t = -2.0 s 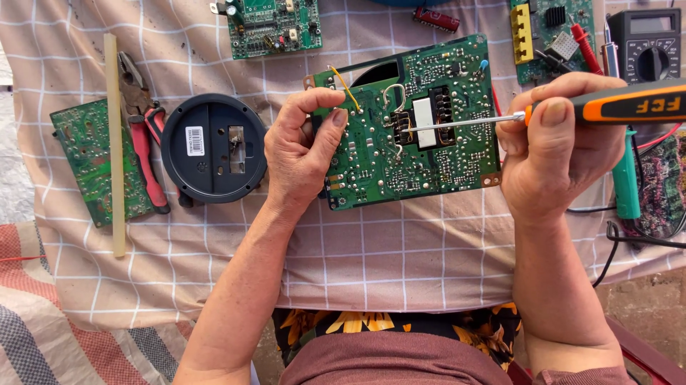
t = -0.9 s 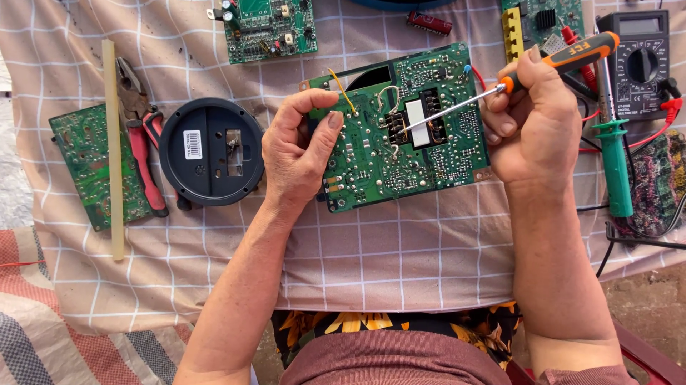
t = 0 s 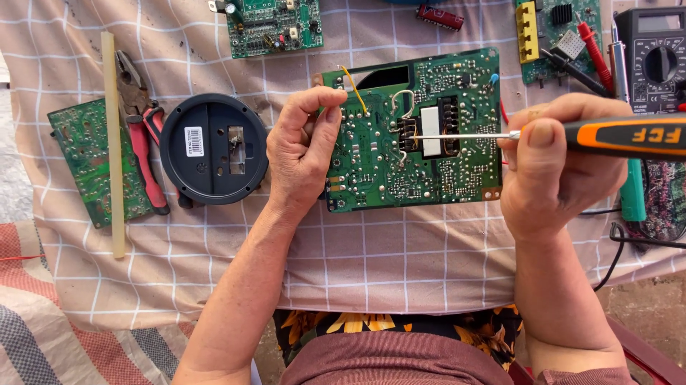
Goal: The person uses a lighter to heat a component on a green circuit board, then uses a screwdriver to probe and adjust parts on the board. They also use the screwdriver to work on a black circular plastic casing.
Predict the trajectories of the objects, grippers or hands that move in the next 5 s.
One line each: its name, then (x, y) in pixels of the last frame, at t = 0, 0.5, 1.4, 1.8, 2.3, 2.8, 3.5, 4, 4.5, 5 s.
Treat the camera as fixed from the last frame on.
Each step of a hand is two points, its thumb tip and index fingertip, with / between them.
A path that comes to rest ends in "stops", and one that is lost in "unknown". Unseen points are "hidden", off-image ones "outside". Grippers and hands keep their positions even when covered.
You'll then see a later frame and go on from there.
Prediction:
orange and black screwdriver: (557, 135) (533, 157) (549, 83) (517, 77) (523, 75) (525, 75) (532, 77) (521, 75) stops
right hand: (546, 120)/(540, 121) (496, 152)/(518, 141) (553, 60)/(539, 76) (531, 48)/(514, 80) (536, 45)/(519, 73) (541, 48)/(537, 47) (556, 45)/(557, 36) (540, 58)/(620, 8) (532, 54)/(609, 7) (531, 60)/(592, 3)

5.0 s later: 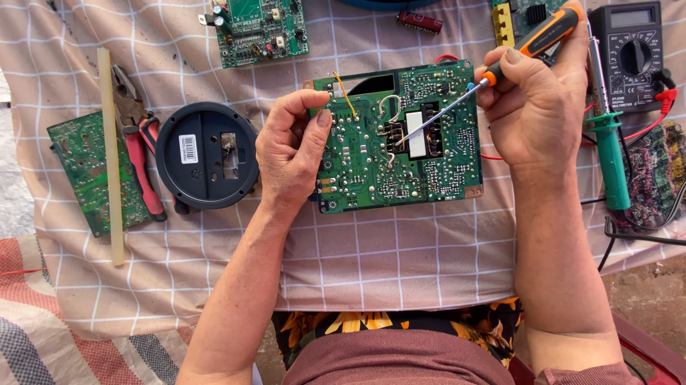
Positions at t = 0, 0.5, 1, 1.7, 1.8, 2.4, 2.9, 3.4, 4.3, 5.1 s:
orange and black screwdriver: (495, 73) (495, 73) (496, 76) (511, 78) (516, 80) (534, 114) (526, 86) (502, 79) (522, 117) (521, 78)
right hand: (505, 57)/(560, 2) (506, 59)/(560, 1) (509, 58)/(566, 5) (521, 61)/(615, 11) (528, 62)/(629, 13) (558, 100)/(644, 95) (549, 61)/(656, 38) (517, 55)/(591, 23) (541, 50)/(652, 21) (545, 50)/(657, 18)

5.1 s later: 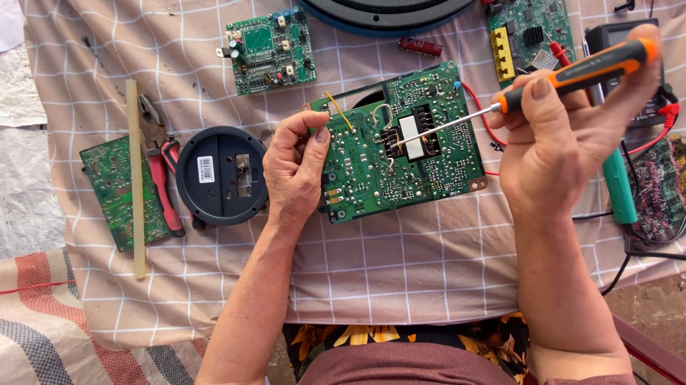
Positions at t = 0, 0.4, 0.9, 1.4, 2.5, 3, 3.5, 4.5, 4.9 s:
orange and black screwdriver: (518, 98) (491, 96) (489, 97) (496, 101) (510, 118) (499, 105) (498, 98) (472, 108) (483, 112)
left hand: (324, 132)/(324, 120) (322, 132)/(323, 120) (318, 132)/(318, 117) (314, 130)/(315, 115) (316, 131)/(317, 116) (316, 130)/(319, 116) (322, 131)/(295, 99) (327, 133)/(300, 96) (325, 131)/(302, 101)
right hand: (539, 74)/(647, 41) (510, 73)/(553, 49) (506, 76)/(558, 44) (512, 81)/(592, 49) (516, 97)/(634, 61) (518, 86)/(580, 51) (513, 76)/(612, 38) (517, 66)/(547, 63) (550, 63)/(571, 73)

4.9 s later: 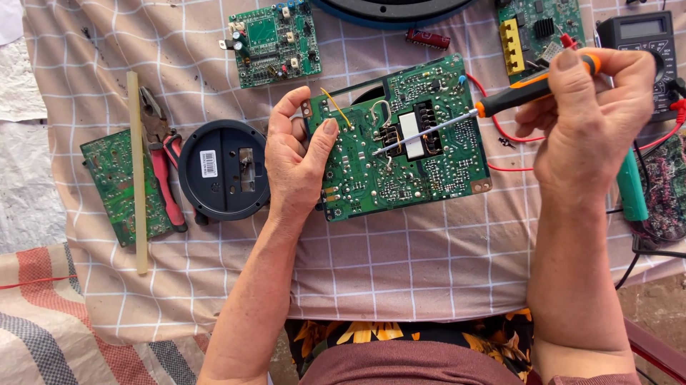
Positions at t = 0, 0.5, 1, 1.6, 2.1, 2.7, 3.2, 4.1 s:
orange and black screwdriver: (493, 105) (498, 111) (484, 106) (488, 100) (489, 97) (544, 87) (523, 93) (566, 87)
left hand: (331, 123)/(308, 92) (331, 125)/(308, 94) (329, 125)/(299, 85) (333, 128)/(312, 92) (333, 127)/(320, 94) (330, 125)/(318, 96) stops
right hand: (565, 53)/(587, 63) (589, 50)/(602, 78) (549, 65)/(558, 47) (565, 43)/(556, 73) (545, 49)/(543, 65) (613, 42)/(595, 49) (603, 42)/(593, 49) (670, 40)/(659, 37)

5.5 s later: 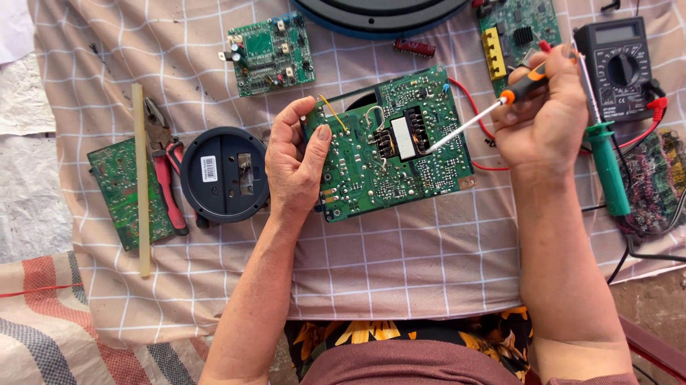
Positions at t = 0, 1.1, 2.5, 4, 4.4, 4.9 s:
orange and black screwdriver: (509, 95) (503, 119) (493, 119) (489, 103) (491, 101) (484, 107)
large green circuit board with transformer and yellow wire: (387, 144) (354, 132) (182, 41) stops
left hand: (325, 132)/(310, 103) (270, 128)/(257, 109) (199, 71)/(166, 47) (348, 114)/(348, 101) stops
right hand: (553, 47)/(539, 61) (552, 42)/(511, 65) (545, 43)/(503, 65) (575, 66)/(552, 70) (571, 54)/(547, 64) (559, 56)/(532, 67)

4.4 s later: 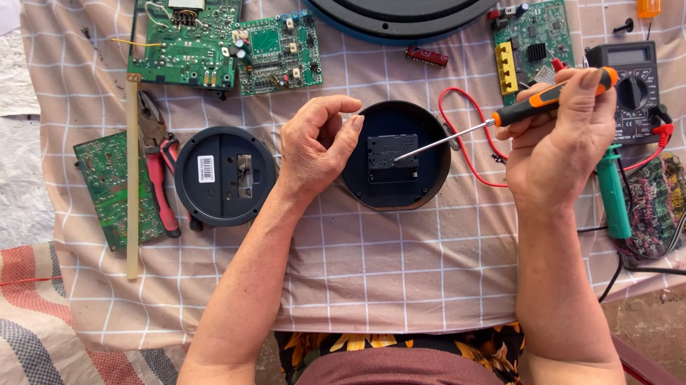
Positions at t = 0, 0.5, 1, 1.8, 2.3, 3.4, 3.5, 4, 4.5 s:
orange and black screwdriver: (506, 115) (499, 122) (504, 121) (492, 114) (500, 131) (489, 149) (489, 148) (487, 147) (479, 148)
left hand: (358, 120)/(358, 108) (359, 120)/(357, 107) (357, 120)/(356, 108) (359, 119)/(357, 106) (356, 118)/(356, 107) (360, 122)/(358, 108) (363, 125)/(357, 108) stops
right hand: (596, 75)/(566, 82) (583, 76)/(551, 83) (591, 77)/(559, 81) (570, 75)/(546, 84) (593, 101)/(574, 93) (572, 133)/(567, 115) (573, 132)/(567, 114) (565, 129)/(564, 110) (552, 131)/(544, 115)

